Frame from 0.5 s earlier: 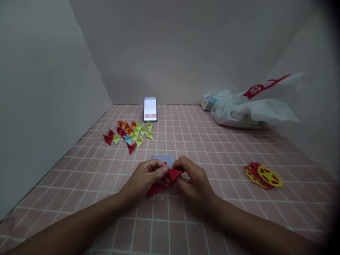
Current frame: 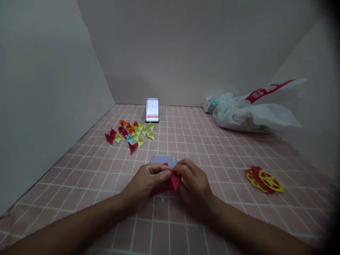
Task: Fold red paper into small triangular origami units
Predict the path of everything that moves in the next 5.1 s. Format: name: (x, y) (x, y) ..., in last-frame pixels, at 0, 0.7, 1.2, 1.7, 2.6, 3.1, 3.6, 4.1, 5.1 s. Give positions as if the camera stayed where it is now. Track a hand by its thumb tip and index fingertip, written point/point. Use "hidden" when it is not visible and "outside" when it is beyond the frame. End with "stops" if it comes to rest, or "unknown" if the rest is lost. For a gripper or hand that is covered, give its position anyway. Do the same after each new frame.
left hand: (173, 173)/(174, 173) (174, 172)/(169, 177) (173, 171)/(166, 178) (169, 167)/(163, 173) (165, 161)/(160, 167) (168, 166)/(162, 168) (171, 168)/(168, 174) (168, 167)/(164, 175) (169, 169)/(165, 177)
right hand: (177, 173)/(173, 177) (176, 173)/(173, 178) (179, 172)/(176, 179) (175, 170)/(173, 176) (172, 170)/(174, 179) (175, 165)/(173, 168) (171, 173)/(170, 177) (172, 170)/(171, 174) (170, 172)/(171, 178)

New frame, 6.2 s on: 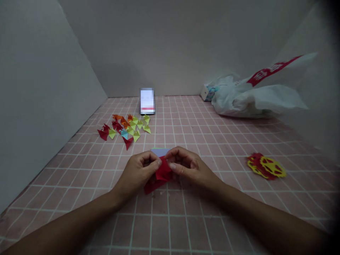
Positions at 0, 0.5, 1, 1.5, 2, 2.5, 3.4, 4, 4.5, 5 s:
left hand: (164, 161)/(159, 168) (167, 163)/(163, 168) (166, 163)/(165, 169) (166, 161)/(166, 166) (164, 166)/(174, 160) (167, 169)/(173, 159) (166, 166)/(168, 163) (167, 165)/(164, 168) (166, 165)/(163, 172) (167, 165)/(164, 171)
right hand: (169, 166)/(167, 162) (169, 167)/(172, 171) (167, 166)/(172, 163) (167, 165)/(171, 160) (169, 162)/(173, 157) (169, 163)/(174, 157) (168, 165)/(172, 160) (167, 168)/(171, 168) (166, 171)/(170, 172) (167, 172)/(171, 175)

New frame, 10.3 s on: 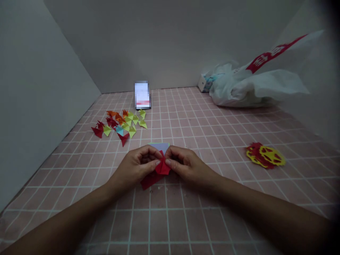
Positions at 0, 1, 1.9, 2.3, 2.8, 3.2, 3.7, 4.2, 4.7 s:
left hand: (163, 162)/(161, 160) (163, 164)/(160, 164) (165, 162)/(160, 160) (161, 156)/(162, 156) (166, 166)/(162, 151) (167, 165)/(161, 167) stops
right hand: (165, 162)/(169, 167) (165, 164)/(168, 169) (163, 168)/(168, 173) (165, 166)/(171, 170) (171, 156)/(174, 163) (169, 157)/(173, 164) (168, 155)/(171, 161) (167, 154)/(168, 161) (165, 157)/(169, 166)

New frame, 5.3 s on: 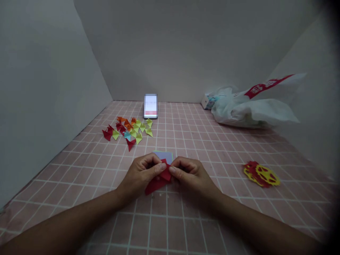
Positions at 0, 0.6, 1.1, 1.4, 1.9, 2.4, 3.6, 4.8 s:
left hand: (168, 164)/(161, 172) (161, 163)/(165, 167) (169, 168)/(164, 172) (170, 167)/(163, 172) (171, 169)/(166, 174) (165, 159)/(161, 170) (164, 158)/(161, 168) (164, 164)/(162, 159)
right hand: (168, 169)/(172, 177) (174, 159)/(176, 169) (167, 174)/(169, 180) (169, 169)/(170, 176) (170, 167)/(174, 176) (171, 160)/(173, 172) (169, 165)/(169, 169) (170, 165)/(173, 166)

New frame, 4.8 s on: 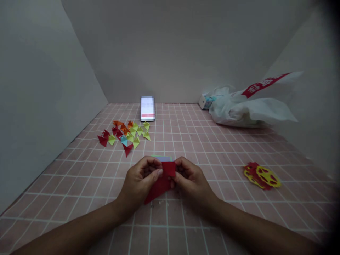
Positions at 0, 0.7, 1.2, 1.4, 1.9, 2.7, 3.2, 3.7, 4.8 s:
left hand: (162, 171)/(160, 166) (163, 170)/(160, 165) (162, 171)/(162, 167) (161, 171)/(163, 168) (161, 174)/(163, 177) (163, 175)/(167, 177) (163, 174)/(164, 175) (162, 173)/(162, 173) (167, 173)/(162, 175)
right hand: (168, 172)/(172, 173) (168, 173)/(172, 173) (169, 171)/(172, 172) (168, 171)/(172, 172) (167, 175)/(167, 178) (168, 178)/(168, 184) (166, 177)/(167, 182) (168, 178)/(167, 170) (167, 176)/(167, 179)

